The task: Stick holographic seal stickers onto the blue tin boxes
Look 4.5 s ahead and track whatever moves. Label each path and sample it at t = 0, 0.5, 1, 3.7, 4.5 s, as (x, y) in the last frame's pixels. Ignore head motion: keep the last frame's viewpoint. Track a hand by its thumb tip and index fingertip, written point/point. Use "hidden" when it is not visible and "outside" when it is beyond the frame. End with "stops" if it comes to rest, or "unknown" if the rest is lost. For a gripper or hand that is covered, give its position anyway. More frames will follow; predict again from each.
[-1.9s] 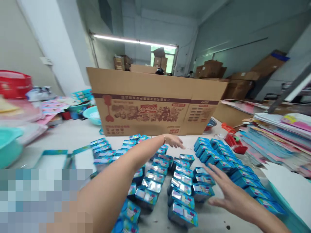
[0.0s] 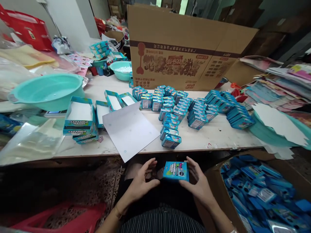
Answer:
blue tin box: (175, 171) (170, 160) (170, 155) (166, 144) (166, 144)
holographic sticker sheet: (130, 130) (130, 130) (130, 130) (121, 158) (160, 190)
left hand: (160, 181)/(156, 159) (167, 164)/(168, 152) (164, 157)/(166, 150) (83, 166)/(89, 172) (157, 176)/(164, 169)
right hand: (181, 179)/(186, 158) (185, 156)/(170, 156) (171, 159)/(172, 149) (158, 153)/(157, 135) (164, 171)/(155, 161)

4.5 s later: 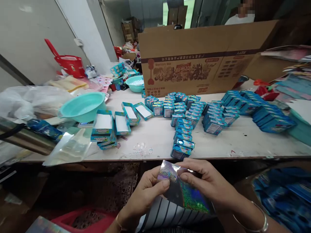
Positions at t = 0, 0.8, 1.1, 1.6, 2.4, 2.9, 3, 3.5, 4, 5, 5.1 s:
holographic sticker sheet: (176, 197) (171, 185) (171, 184) (169, 182) (168, 181) (168, 182) (168, 181) (170, 180) stops
left hand: (171, 180)/(178, 174) (168, 162)/(172, 162) (171, 163)/(174, 165) (167, 160)/(172, 155) (163, 156)/(168, 167) (162, 156)/(168, 167) (162, 155)/(168, 166) (161, 152)/(167, 160) (162, 151)/(165, 163) (162, 151)/(163, 158) (161, 151)/(163, 159)
right hand: (179, 176)/(169, 166) (175, 165)/(169, 157) (174, 160)/(169, 159) (171, 158)/(164, 152) (168, 158)/(164, 156) (168, 157)/(165, 156) (167, 157)/(164, 156) (168, 156)/(163, 153) (170, 158)/(163, 156) (175, 163)/(169, 151) (175, 164)/(167, 152)

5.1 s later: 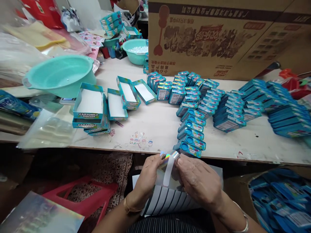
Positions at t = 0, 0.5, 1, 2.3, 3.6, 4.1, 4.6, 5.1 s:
holographic sticker sheet: (173, 188) (174, 186) (175, 181) (181, 179) (187, 177) (183, 171) (182, 174) (181, 179)
holographic seal sticker: (175, 155) (169, 157) (182, 184) (184, 145) (188, 148) stops
holographic seal sticker: hidden hidden (186, 161) (204, 122) (198, 129) (186, 132) (188, 135) (187, 138)
left hand: (167, 154)/(166, 162) (166, 154)/(166, 164) (167, 156)/(167, 156) (174, 162)/(178, 140) (178, 158)/(175, 132) (176, 153)/(175, 130) (178, 154)/(181, 135) (176, 155)/(180, 137)
right hand: (183, 172)/(178, 163) (185, 180)/(172, 167) (202, 180)/(206, 158) (193, 143)/(206, 130) (214, 144)/(206, 141) (201, 135)/(194, 138) (198, 137)/(193, 140) (194, 136)/(193, 142)

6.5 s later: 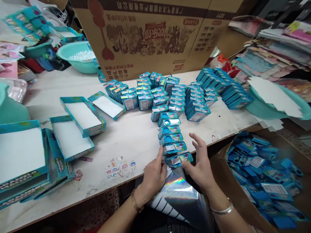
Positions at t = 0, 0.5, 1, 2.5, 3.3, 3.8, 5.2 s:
blue tin box: (179, 160) (194, 161) (202, 133) stops
blue tin box: (174, 148) (189, 151) (202, 124) stops
holographic sticker sheet: (179, 197) (190, 193) (189, 187) (179, 198) (179, 199) (178, 195) (184, 183)
holographic seal sticker: (178, 159) (194, 160) (205, 130) stops
holographic seal sticker: (173, 147) (189, 149) (205, 123) stops
holographic seal sticker: hidden hidden hidden hidden hidden (180, 179) (169, 140)
left hand: (164, 164)/(161, 145) (179, 167)/(177, 148) (160, 160)/(150, 145) (166, 179)/(170, 163) (165, 175)/(168, 167) (155, 166)/(158, 162) (171, 160)/(162, 141)
right hand: (180, 157)/(190, 136) (199, 159)/(193, 142) (214, 139)/(217, 112) (167, 168)/(163, 171) (168, 169)/(161, 172) (190, 166)/(190, 170) (175, 135)/(175, 139)

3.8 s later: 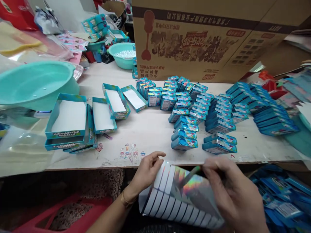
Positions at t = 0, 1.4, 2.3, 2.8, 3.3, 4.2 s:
holographic sticker sheet: (181, 195) (189, 188) (198, 205) (197, 203) (189, 191) (181, 188)
holographic seal sticker: (190, 176) (183, 143) (186, 142) stops
left hand: (165, 161)/(167, 159) (179, 162)/(175, 142) (186, 182)/(188, 180) (181, 175)/(181, 176) (182, 169)/(180, 176) (177, 161)/(175, 172)
right hand: (203, 168)/(202, 172) (190, 139)/(190, 143) (203, 187)/(194, 176) (203, 182)/(197, 175) (198, 180)/(193, 175) (203, 174)/(199, 178)

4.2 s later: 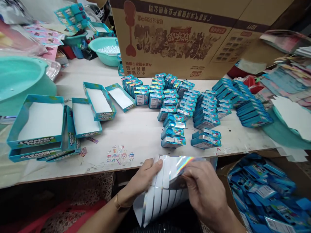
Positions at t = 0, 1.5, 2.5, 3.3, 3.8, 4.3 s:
holographic sticker sheet: (168, 186) (173, 163) (176, 174) (183, 194) (176, 210) (175, 207)
holographic seal sticker: (184, 163) (171, 131) stops
left hand: (164, 160)/(163, 171) (162, 150)/(163, 129) (164, 151)/(159, 132) (174, 189)/(175, 172) (179, 203)/(182, 197) (174, 199)/(178, 196)
right hand: (186, 172)/(182, 176) (177, 127)/(181, 127) (186, 130)/(183, 123) (189, 175)/(183, 166) (183, 187)/(175, 182) (187, 189)/(175, 183)

